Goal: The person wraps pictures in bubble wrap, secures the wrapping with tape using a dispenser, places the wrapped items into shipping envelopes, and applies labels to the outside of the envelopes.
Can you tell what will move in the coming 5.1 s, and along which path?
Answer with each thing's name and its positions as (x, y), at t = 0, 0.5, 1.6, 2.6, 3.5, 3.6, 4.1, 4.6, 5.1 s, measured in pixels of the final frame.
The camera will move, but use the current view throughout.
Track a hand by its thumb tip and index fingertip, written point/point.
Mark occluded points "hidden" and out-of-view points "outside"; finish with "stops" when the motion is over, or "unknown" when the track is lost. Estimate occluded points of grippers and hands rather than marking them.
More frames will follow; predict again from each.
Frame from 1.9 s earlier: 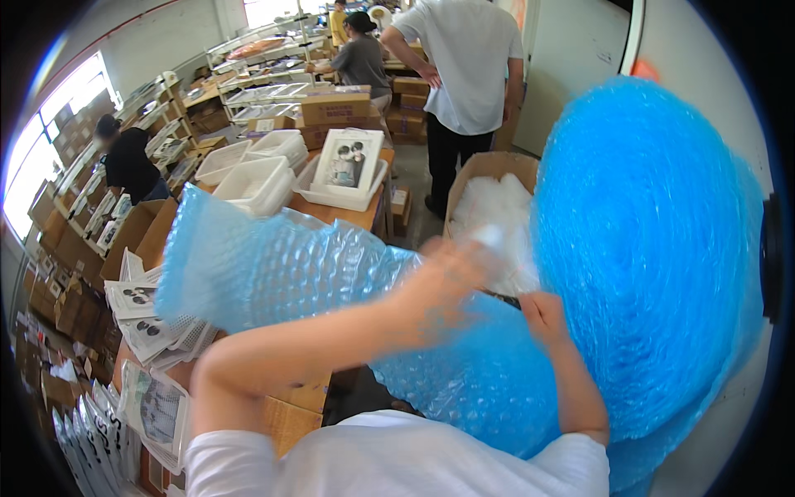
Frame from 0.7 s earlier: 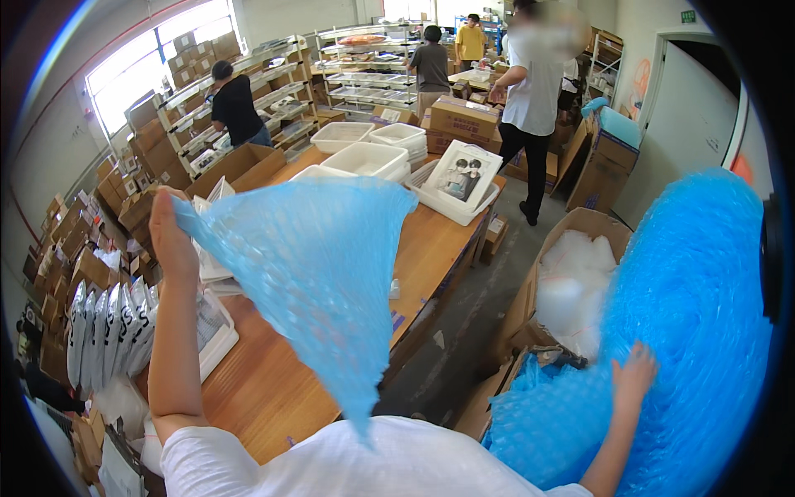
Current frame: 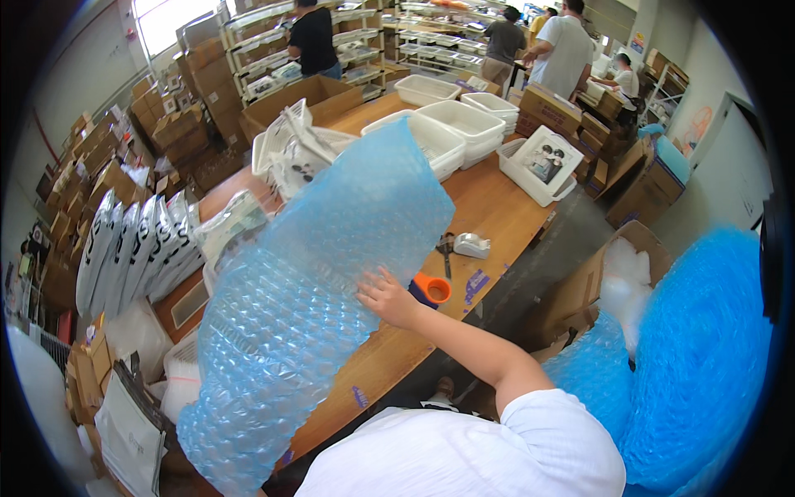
blue bubble wrap sheet: (304, 298) (349, 317) (362, 329) (364, 326) (384, 290) (391, 283) (396, 296) (395, 296) (348, 337)
picture in clear plastic sleeve: (232, 230) (232, 230) (254, 257) (268, 196) (362, 333) (362, 330) (372, 315) (372, 315) hidden
left hand: (191, 379)/(203, 375) (241, 407)/(227, 384) (335, 422)/(315, 418) (309, 423)/(298, 430) (334, 358)/(317, 354) (340, 354)/(323, 350) (369, 361)/(357, 353) (372, 361)/(360, 348) (344, 389)/(338, 374)
right hand: (377, 304)/(359, 292) (394, 342)/(394, 335) (235, 211)/(227, 200) (345, 161)/(343, 143) (390, 300)/(386, 293) (387, 304)/(384, 296) (483, 247)/(484, 251) (454, 261)/(449, 253) (385, 378)/(375, 375)

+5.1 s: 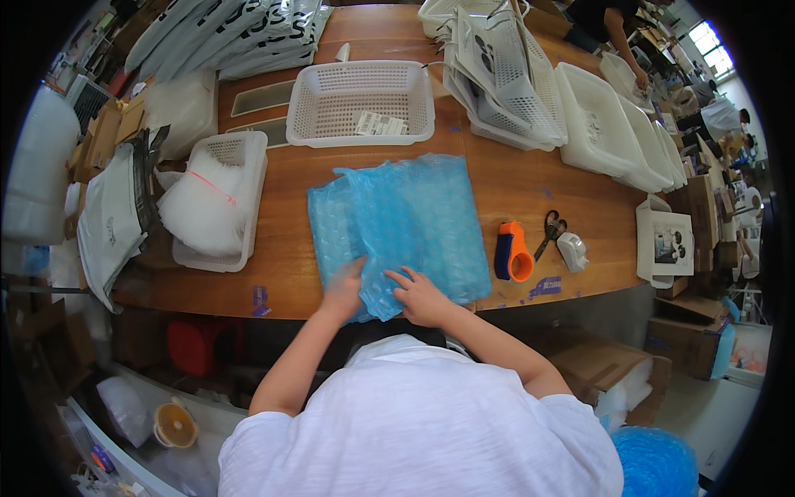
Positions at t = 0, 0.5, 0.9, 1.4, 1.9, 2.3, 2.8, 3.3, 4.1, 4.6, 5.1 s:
blue bubble wrap sheet: (400, 236) (391, 237) (353, 236) (369, 231) (374, 227) (373, 231) (372, 234) (389, 255) (386, 262) (384, 227) (401, 231)
orange and blue tape dispenser: (513, 252) (513, 252) (513, 250) (509, 261) (417, 269) (426, 275) (462, 328) (480, 369) (540, 289) stops
left hand: (362, 287)/(367, 269) (326, 260)/(356, 254) (343, 315)/(345, 283) (401, 311)/(398, 282) (380, 268)/(391, 250) (383, 259)/(396, 247) (387, 261)/(399, 248) (397, 284)/(413, 273) (361, 215)/(334, 192) (300, 267)/(235, 208) (333, 256)/(337, 238)
right hand: (409, 308)/(402, 298) (406, 305)/(398, 296) (494, 277)/(503, 268) (502, 281)/(508, 275) (417, 278)/(429, 278) (422, 288)/(430, 288) (455, 337)/(468, 343) (482, 359)/(474, 370) (433, 312)/(436, 309) (483, 254)/(491, 231) (505, 238)/(510, 229)

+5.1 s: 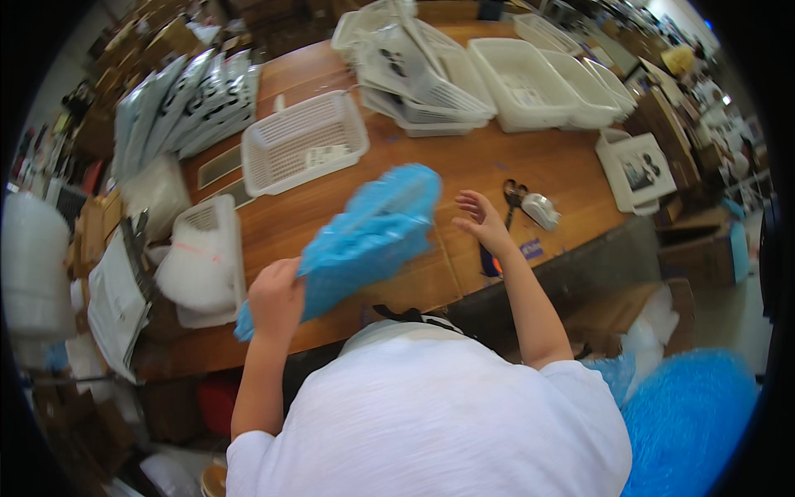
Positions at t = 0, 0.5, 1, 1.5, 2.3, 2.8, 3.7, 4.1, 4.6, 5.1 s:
blue bubble wrap sheet: (360, 242) (343, 226) (335, 249) (341, 228) (337, 262) (350, 271) (333, 267) (331, 246) (357, 237) (389, 233)
orange and blue tape dispenser: (491, 261) (495, 248) (336, 252) (351, 273) (332, 277) (423, 303) (420, 293) (387, 248) (363, 244) (446, 263)
left hand: (299, 277)/(297, 261) (319, 259)/(319, 243) (327, 267)/(330, 254) (319, 265)/(325, 240) (291, 257)/(275, 247) (312, 258)/(291, 250) (379, 316)/(381, 296) (325, 289)/(314, 256) (324, 258)/(320, 245) (356, 270)/(359, 253)
right hand: (459, 218)/(462, 208) (491, 268)/(500, 265) (399, 245)/(407, 238) (395, 264)/(409, 263) (345, 281)/(361, 275) (436, 312)/(445, 306) (429, 287)/(440, 286) (410, 250)/(421, 245) (387, 247)/(400, 245) (458, 273)/(468, 269)

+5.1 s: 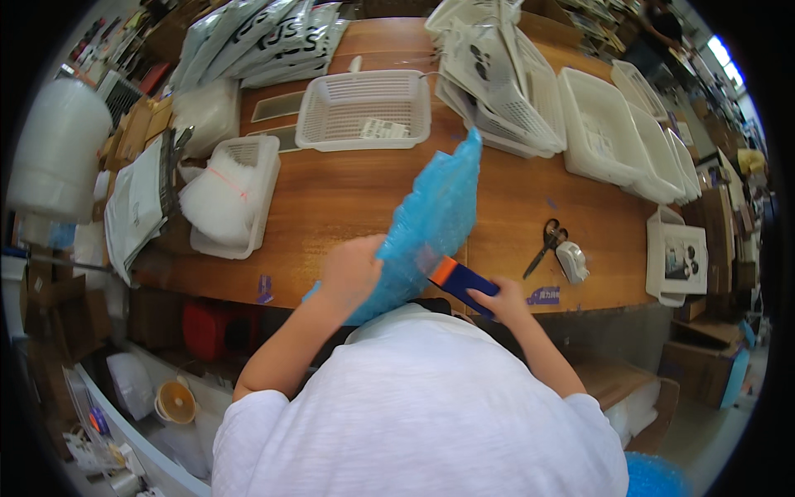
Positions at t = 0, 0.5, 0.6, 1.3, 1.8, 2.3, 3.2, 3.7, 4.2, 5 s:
blue bubble wrap sheet: (420, 234) (374, 135) (415, 168) (383, 234) (414, 145) (475, 207) (469, 295) (458, 275) (452, 277) (520, 271)
orange and blue tape dispenser: (463, 285) (509, 253) (509, 253) (471, 258) (471, 258) hidden hidden hidden hidden hidden
grey SF shipping envelope: (137, 205) (137, 205) (137, 205) (137, 205) (134, 209) (154, 182) (379, 178) (383, 169) (341, 213) (345, 213)
left hand: (375, 257)/(384, 242) (307, 229)/(314, 196) (321, 234)/(337, 208) (345, 270)/(328, 255) (162, 186)/(158, 191) (90, 198)/(96, 195) (365, 207)/(363, 220) (388, 209)/(390, 199) (369, 252)/(368, 241) (371, 259)/(362, 260)
right hand: (472, 295)/(483, 294) (505, 275)/(514, 269) (495, 256)/(501, 250) (440, 255)/(441, 245) (494, 216)/(499, 193) (534, 262)/(542, 238) (553, 298)/(539, 288) (542, 282)/(528, 275) (526, 279)/(519, 266) (582, 289)/(576, 274)

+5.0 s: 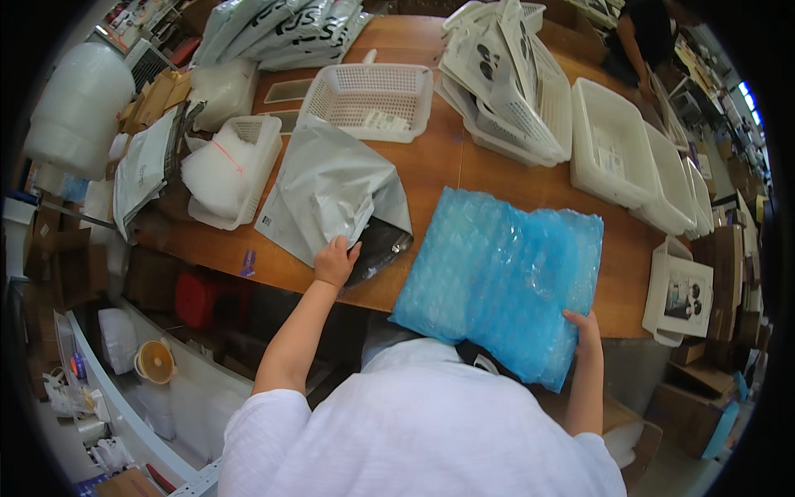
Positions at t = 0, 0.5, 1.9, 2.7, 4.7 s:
blue bubble wrap sheet: (503, 283) (496, 284) (556, 270) (448, 277) (469, 251)
grey SF shipping envelope: (333, 199) (339, 201) (343, 215) (307, 204) (340, 221)
left hand: (353, 248)/(343, 248) (395, 241)/(401, 220) (413, 203)/(412, 188) (351, 207)/(346, 212) (367, 293)/(360, 291)
right hand: (567, 312)/(565, 296) (558, 314)/(558, 301) (603, 345)/(614, 326) (546, 308)/(536, 288) (522, 275)/(515, 262)

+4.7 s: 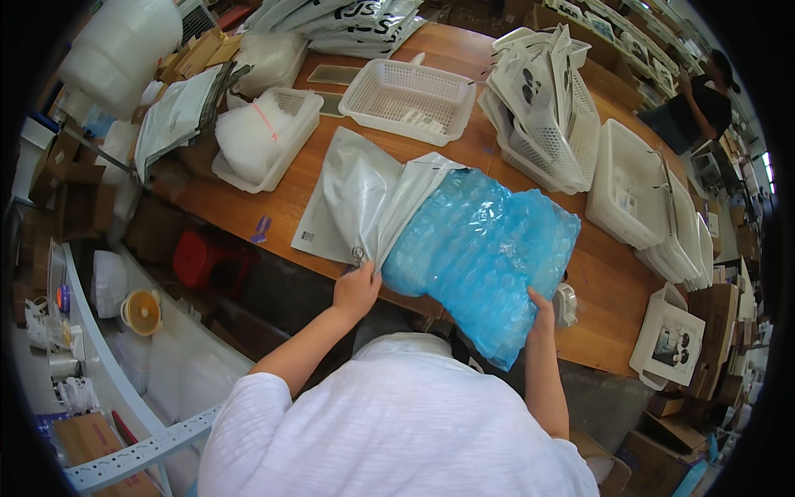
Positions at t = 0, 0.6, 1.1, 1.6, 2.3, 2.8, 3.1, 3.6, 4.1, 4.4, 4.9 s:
blue bubble wrap sheet: (482, 258) (441, 271) (450, 271) (463, 202) (432, 250) (433, 242) (428, 241) (468, 236) (452, 244) (502, 225) (520, 218)
grey SF shipping envelope: (366, 205) (317, 229) (321, 180) (330, 118) (364, 159) (363, 151) (317, 178) (369, 163) (344, 194) (385, 158) (411, 144)
left hand: (377, 280)/(371, 278) (365, 221)/(361, 223) (374, 192)/(371, 188) (373, 188)/(365, 176) (360, 235)/(352, 228) (358, 200)/(355, 197) (356, 162)/(350, 170) (397, 204)/(389, 200) (436, 176)/(425, 172) (449, 248)/(439, 247) (444, 249)/(440, 249)
right hand: (529, 290)/(523, 278) (495, 295)/(493, 280) (468, 295)/(459, 273) (492, 292)/(494, 278) (473, 303)/(481, 277) (460, 272)/(468, 262) (465, 281)/(467, 269) (506, 254)/(511, 242) (464, 262)/(468, 246) (473, 253)/(479, 237) (481, 234)/(487, 217)

